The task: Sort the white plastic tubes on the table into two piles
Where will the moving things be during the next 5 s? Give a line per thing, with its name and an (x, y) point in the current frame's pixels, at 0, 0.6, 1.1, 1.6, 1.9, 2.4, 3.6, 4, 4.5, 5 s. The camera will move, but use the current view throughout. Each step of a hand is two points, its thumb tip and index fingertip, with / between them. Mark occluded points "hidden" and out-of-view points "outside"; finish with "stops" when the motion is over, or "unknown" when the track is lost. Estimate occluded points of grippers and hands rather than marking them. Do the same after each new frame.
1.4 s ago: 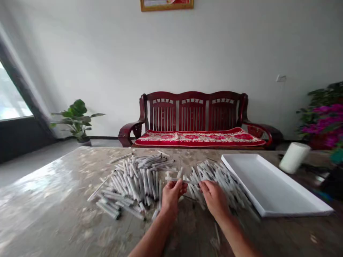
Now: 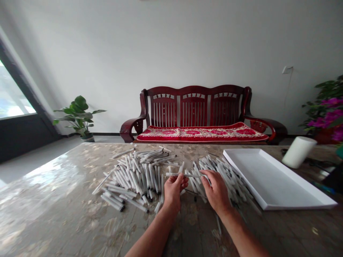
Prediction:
white plastic pen tube: (176, 175) (178, 175) (176, 169) (182, 173) (181, 171) (185, 174) hidden hidden hidden hidden
white plastic pen tube: hidden hidden hidden hidden hidden hidden hidden hidden (172, 165) (180, 171)
left hand: (184, 173)/(182, 176) (179, 168)/(180, 167) (180, 168)/(178, 167) (186, 170)/(186, 171) (174, 164)/(174, 167) (178, 166)/(178, 168) (169, 166)/(169, 162) (172, 181)/(173, 176) (181, 169)/(179, 168) (186, 169)/(185, 174)
right hand: (203, 177)/(200, 172) (198, 180)/(197, 188) (206, 177)/(203, 176) (201, 178)/(196, 173) (200, 178)/(196, 181) (200, 179)/(197, 181) (179, 198)/(173, 191) (193, 183)/(189, 183) (193, 180)/(191, 182) (197, 178)/(196, 184)

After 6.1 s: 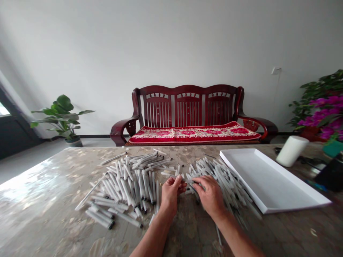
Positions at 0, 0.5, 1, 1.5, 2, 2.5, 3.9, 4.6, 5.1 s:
white plastic pen tube: (176, 179) (177, 180) (177, 180) (177, 181) (177, 181) (177, 181) (162, 176) (180, 179) (185, 179)
left hand: (183, 176)/(180, 181) (183, 176)/(181, 182) (184, 177)/(181, 183) (185, 177)/(182, 184) (185, 177)/(182, 182) (185, 178)/(182, 183) (174, 173)/(172, 179) (176, 175)/(180, 172) (165, 172)/(169, 177)
right hand: (195, 182)/(192, 181) (196, 181)/(194, 181) (198, 181)/(195, 185) (197, 182)/(195, 185) (197, 184)/(195, 183) (195, 184)/(192, 183) (207, 179)/(205, 180) (192, 188)/(189, 197) (198, 188)/(194, 187)

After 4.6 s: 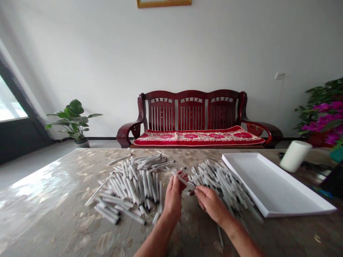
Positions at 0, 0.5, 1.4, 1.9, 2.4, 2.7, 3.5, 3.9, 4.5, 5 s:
white plastic pen tube: hidden hidden hidden hidden (169, 170) (173, 177) (174, 180) stops
left hand: (178, 175)/(182, 174) (168, 173)/(171, 178) (162, 192)/(165, 188) (161, 192)/(163, 186) (171, 182)/(172, 185) (187, 182)/(184, 183) stops
right hand: (193, 189)/(190, 198) (199, 189)/(196, 189) (197, 192)/(188, 186) (196, 192)/(190, 186) (194, 190)/(190, 184) (196, 187)/(193, 194) (198, 185)/(196, 189) (199, 185)/(198, 189) (200, 185)/(197, 181) (199, 184)/(196, 189)

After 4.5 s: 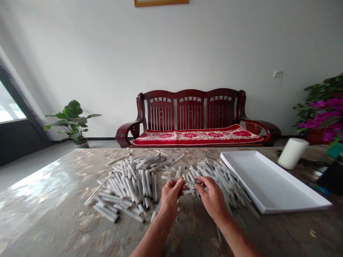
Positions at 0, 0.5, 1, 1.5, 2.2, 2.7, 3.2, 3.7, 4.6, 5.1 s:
white plastic pen tube: (174, 179) (174, 179) (170, 179) (173, 179) (181, 180) (182, 184) (181, 186) (181, 191) hidden hidden
left hand: (184, 179)/(183, 181) (184, 179)/(182, 182) (180, 177)/(178, 183) (181, 178)/(180, 182) (191, 182)/(190, 186) (172, 172)/(175, 178) (172, 172)/(173, 177) (166, 173)/(167, 178) (162, 189)/(164, 186) (163, 188)/(165, 181)
right hand: (198, 183)/(195, 180) (197, 182)/(194, 187) (203, 180)/(199, 180) (199, 183)/(197, 187) (194, 187)/(191, 193) (191, 190)/(191, 196) (186, 192)/(184, 199) (189, 197)/(187, 201) (189, 193)/(184, 186) (198, 186)/(192, 177)

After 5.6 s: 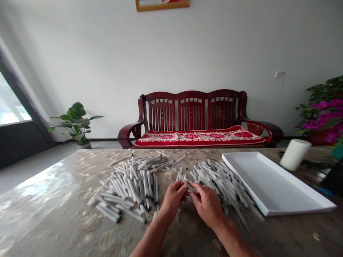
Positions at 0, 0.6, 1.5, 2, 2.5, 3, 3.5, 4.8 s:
white plastic pen tube: (185, 183) (180, 198) (180, 198) hidden hidden hidden hidden hidden
left hand: (188, 183)/(188, 185) (161, 191)/(164, 183) (185, 182)/(182, 182) (186, 182)/(183, 184) (187, 182)/(183, 184) (187, 183)/(183, 184) (183, 180)/(179, 185) (173, 182)/(175, 179)
right hand: (193, 192)/(190, 184) (196, 193)/(189, 188) (196, 185)/(193, 195) (197, 184)/(196, 191) (198, 186)/(196, 182) (199, 183)/(195, 186) (202, 185)/(197, 183) (201, 186)/(198, 184)

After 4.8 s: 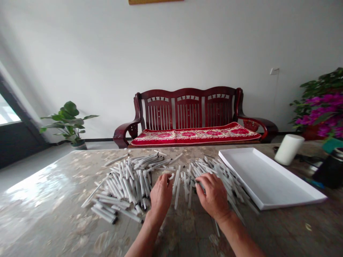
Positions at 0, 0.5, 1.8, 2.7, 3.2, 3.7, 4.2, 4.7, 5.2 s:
white plastic pen tube: hidden hidden (172, 180) (172, 179) (172, 180) (171, 180) (163, 175) hidden hidden
thin dark pen refill: hidden hidden hidden hidden hidden (190, 181) (201, 180) (197, 183) (194, 182)
left hand: (170, 180)/(172, 177) (168, 188)/(170, 186) (183, 178)/(179, 183) (182, 179)/(180, 182) (182, 179)/(180, 182) (180, 177)/(177, 182) (171, 173)/(171, 178) (197, 193)/(198, 198) (179, 182)/(182, 173)
right hand: (198, 184)/(195, 181) (182, 198)/(178, 191) (198, 180)/(195, 183) (198, 179)/(195, 186) (197, 181)/(194, 181) (199, 180)/(197, 183) (213, 173)/(212, 175) (201, 177)/(198, 184) (202, 178)/(201, 171)

